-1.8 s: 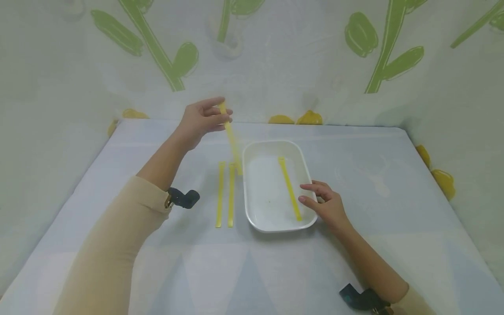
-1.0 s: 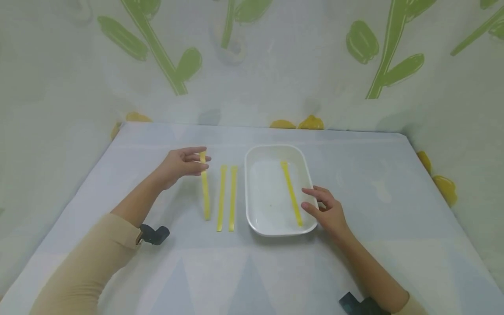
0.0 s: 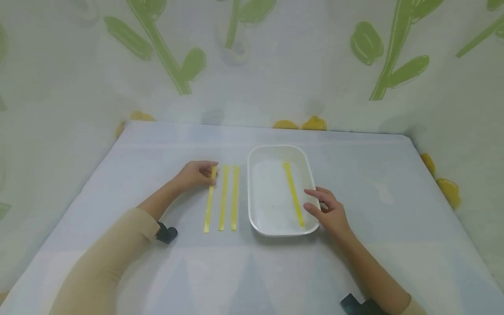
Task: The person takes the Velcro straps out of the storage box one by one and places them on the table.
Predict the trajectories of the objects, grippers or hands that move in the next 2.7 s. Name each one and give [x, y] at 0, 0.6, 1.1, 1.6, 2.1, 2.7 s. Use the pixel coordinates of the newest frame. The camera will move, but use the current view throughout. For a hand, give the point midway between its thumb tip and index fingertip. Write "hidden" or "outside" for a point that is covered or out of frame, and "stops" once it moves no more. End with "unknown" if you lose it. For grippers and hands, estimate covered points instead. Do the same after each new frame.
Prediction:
left hand: [214, 174] [214, 175] [216, 174] [218, 170] [229, 148] [260, 141]

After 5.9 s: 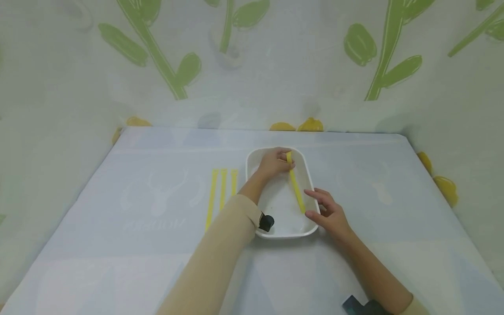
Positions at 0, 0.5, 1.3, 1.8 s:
yellow Velcro strap: [296, 184] [289, 178] [274, 153] [254, 142]
left hand: [292, 158] [290, 150] [272, 126] [250, 117]

